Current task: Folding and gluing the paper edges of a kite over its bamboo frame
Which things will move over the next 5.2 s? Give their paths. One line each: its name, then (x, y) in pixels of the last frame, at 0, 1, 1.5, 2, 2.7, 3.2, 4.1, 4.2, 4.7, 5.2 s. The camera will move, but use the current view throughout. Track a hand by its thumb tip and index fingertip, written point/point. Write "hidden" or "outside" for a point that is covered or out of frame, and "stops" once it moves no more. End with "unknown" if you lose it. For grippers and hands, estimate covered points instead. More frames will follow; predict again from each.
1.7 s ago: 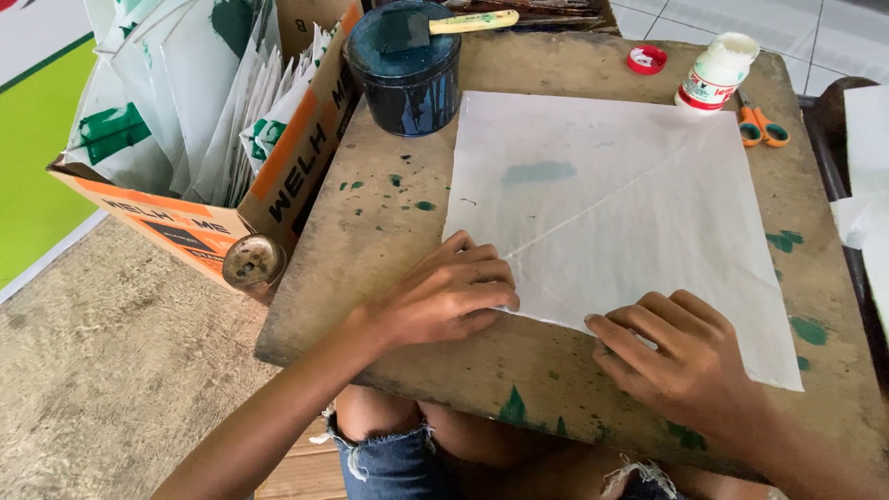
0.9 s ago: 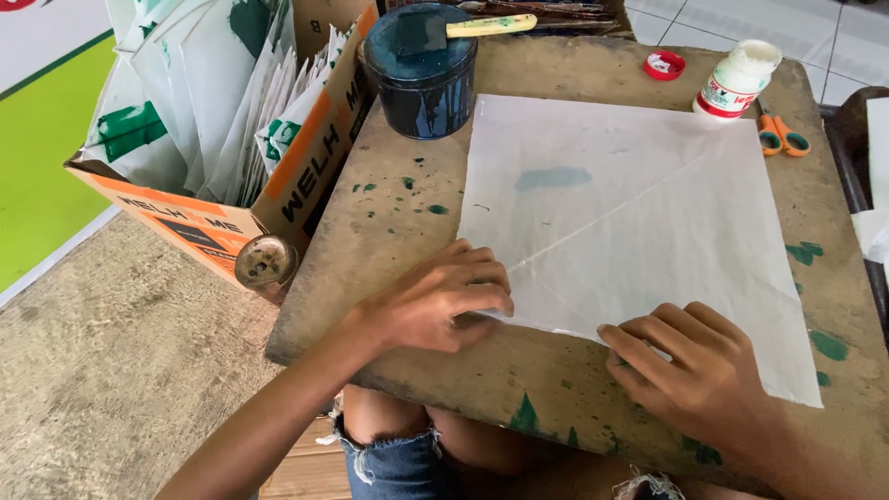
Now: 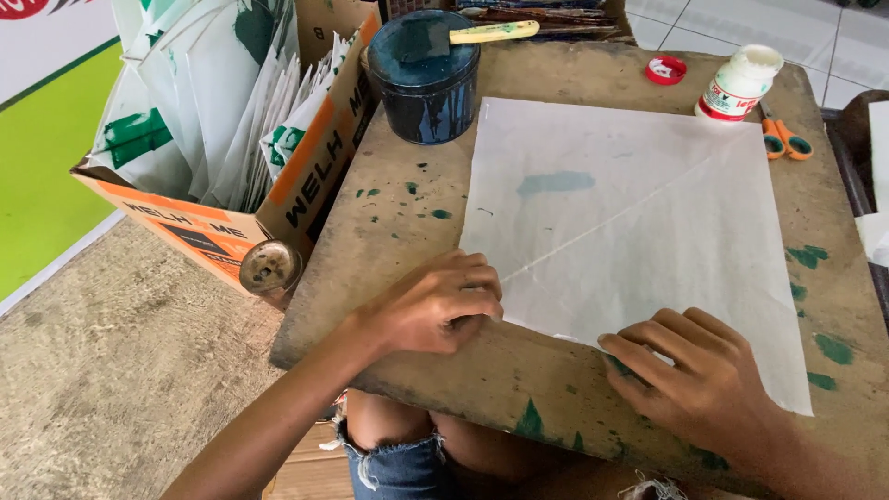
white paper kite with bamboo frame: (629, 228) (618, 227) (616, 226) (614, 224) (607, 228) (605, 235) (609, 236) (607, 235) (604, 242) (608, 246)
left hand: (479, 305)/(490, 320) (467, 302)/(466, 322) (451, 303)/(447, 309) (445, 289)/(448, 304) (457, 315)/(454, 329) (449, 336)/(451, 333) (439, 341)/(450, 337) (437, 336)/(450, 335) (431, 336)/(436, 345) (427, 347)/(431, 351)
right hand: (606, 350)/(605, 348) (511, 316)/(505, 316) (521, 305)/(498, 307) (513, 307)/(491, 306) (504, 317)/(493, 320) (505, 321)/(494, 330) (495, 341)/(490, 335) (496, 341)/(491, 337) (499, 353)/(489, 350) (494, 362)/(487, 357)

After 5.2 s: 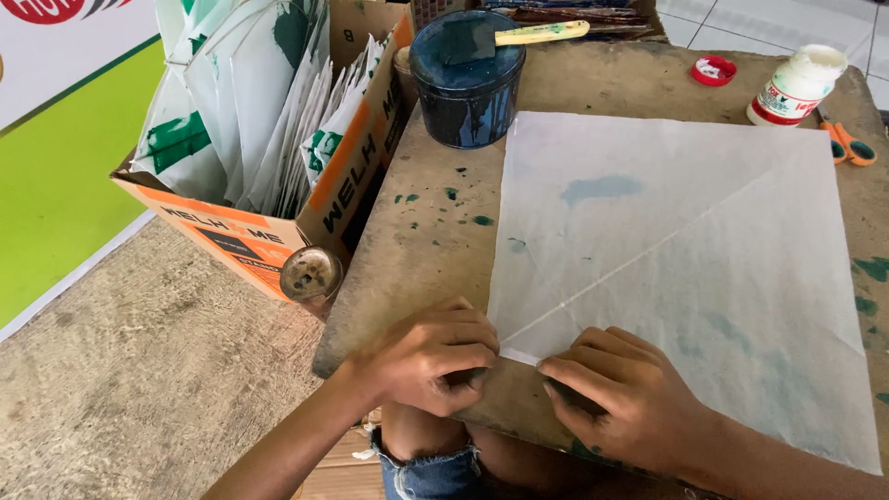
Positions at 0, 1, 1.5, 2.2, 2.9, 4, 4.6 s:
white paper kite with bamboo frame: (676, 260) (685, 255) (688, 260) (688, 262) (691, 264) (699, 273) (692, 280)
left hand: (478, 362)/(484, 367) (505, 380)/(498, 377) (579, 408)/(606, 360) (570, 423)/(593, 372) (561, 427)/(594, 378) (555, 431)/(589, 384) (588, 401)/(602, 359)
right hand: (548, 379)/(541, 374) (604, 411)/(585, 342) (656, 440)/(645, 370) (662, 455)/(630, 398) (663, 458)/(641, 416) (679, 470)/(657, 440) (668, 459)/(647, 404)

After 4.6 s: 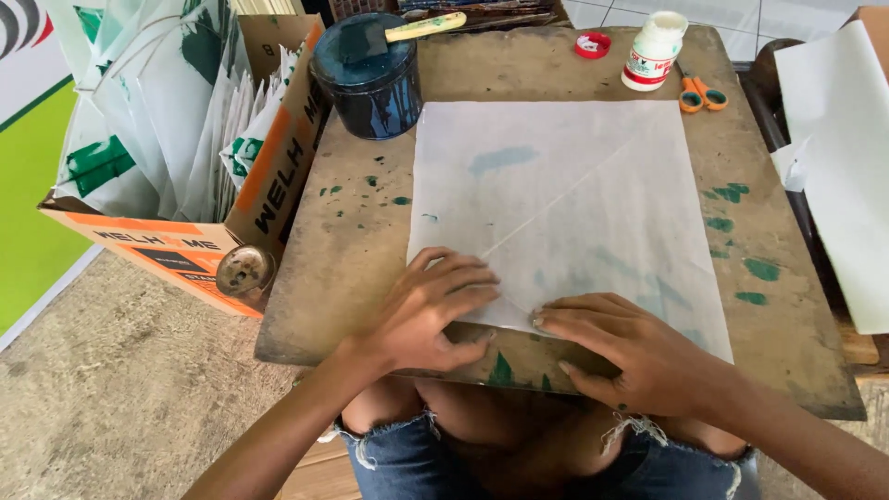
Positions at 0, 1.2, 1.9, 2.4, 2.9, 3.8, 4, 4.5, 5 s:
white paper kite with bamboo frame: (558, 215) (560, 220) (556, 223) (556, 222) (560, 221) (569, 201) (571, 196) stops
left hand: (492, 332)/(498, 294) (487, 374)/(514, 326) (483, 384)/(519, 341) (485, 385)/(517, 343) (477, 338)/(486, 332) (501, 335)/(513, 311) (547, 301)/(565, 300) (568, 293)/(573, 304) (580, 297)/(580, 305)
right hand: (562, 368)/(536, 324) (561, 378)/(537, 354) (561, 383)/(543, 370) (556, 380)/(533, 371) (592, 373)/(578, 337) (615, 345)/(613, 323) (617, 338)/(616, 321) (621, 327)/(620, 304) (619, 324)/(619, 301)

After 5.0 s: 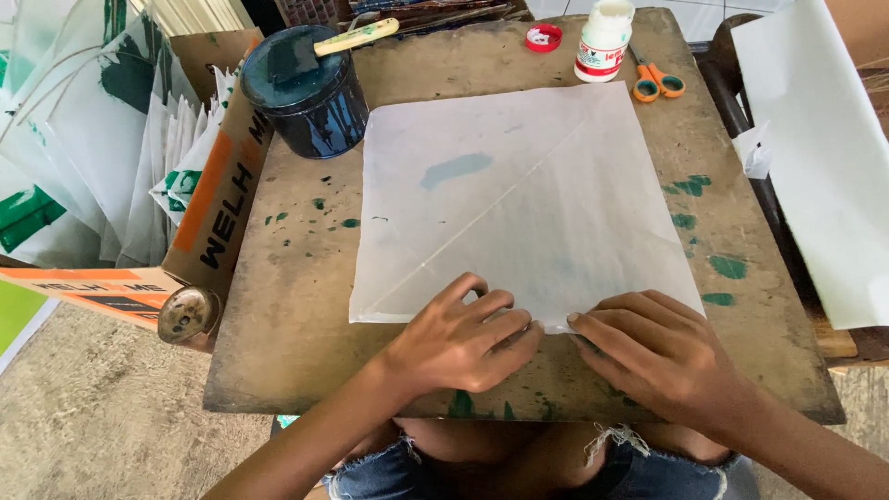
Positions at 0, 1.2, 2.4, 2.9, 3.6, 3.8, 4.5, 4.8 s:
left hand: (529, 323)/(531, 332) (528, 326)/(538, 331) (500, 365)/(516, 348) (504, 380)/(515, 361) (484, 384)/(512, 359) (468, 371)/(493, 348) (453, 370)/(484, 338) (435, 367)/(461, 332)
right hand: (576, 346)/(573, 324) (567, 358)/(566, 331) (566, 378)/(549, 354) (564, 391)/(548, 370) (562, 396)/(551, 384) (558, 392)/(552, 383) (540, 391)/(526, 384) (532, 386)/(510, 378)

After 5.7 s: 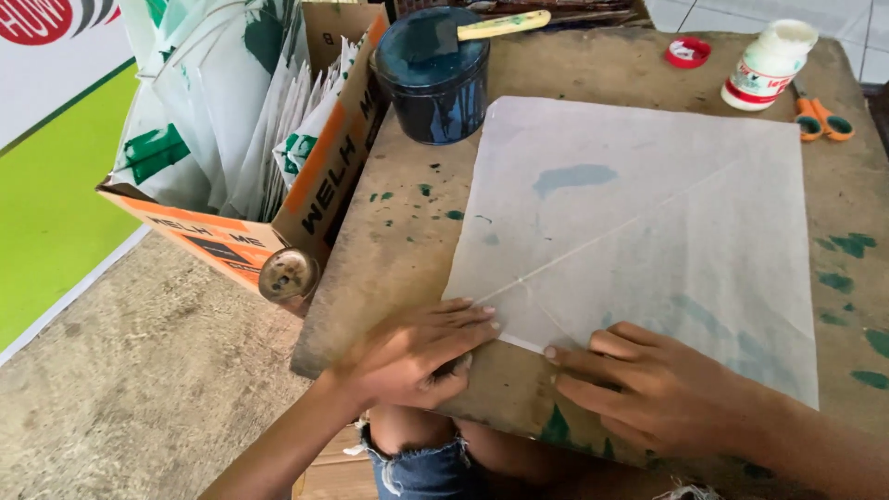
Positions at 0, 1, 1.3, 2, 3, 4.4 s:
white paper kite with bamboo frame: (635, 233) (635, 238) (634, 237) (629, 235) (616, 229) (628, 238)
left hand: (467, 361)/(495, 326) (427, 350)/(445, 328) (425, 357)/(457, 324) (413, 346)/(438, 317) stops
right hand: (586, 399)/(563, 385) (572, 404)/(554, 388) (573, 404)/(550, 386) (549, 389)/(504, 375) (509, 380)/(465, 353) (529, 384)/(498, 365)

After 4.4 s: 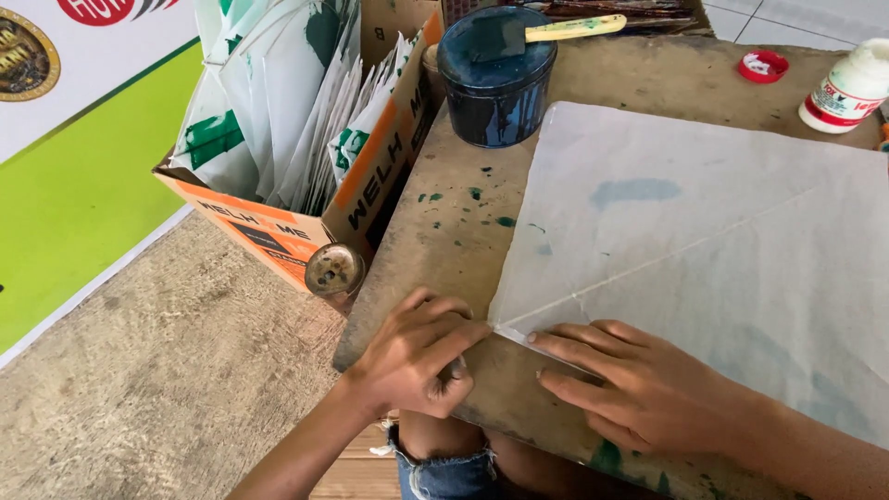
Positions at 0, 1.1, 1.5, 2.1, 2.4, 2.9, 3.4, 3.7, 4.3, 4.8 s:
white paper kite with bamboo frame: (704, 264) (707, 265) (707, 265) (708, 268) (705, 266) (719, 260) (742, 271) (743, 274) (760, 274) (763, 280)
left hand: (457, 359)/(487, 331) (459, 361)/(486, 326) (461, 361)/(493, 328) (462, 370)/(491, 342) (469, 386)/(510, 342) (503, 404)/(529, 355) (621, 441)/(635, 403) (632, 441)/(625, 415) (723, 491)/(739, 457) outside/(731, 469)
right hand: (578, 407)/(546, 384) (578, 408)/(546, 387) (576, 409)/(545, 387) (580, 409)/(547, 387) (575, 409)/(549, 391) (727, 462)/(662, 428) (814, 456)/(731, 439) (828, 471)/(766, 437) outside/(800, 479) outside/(838, 486)

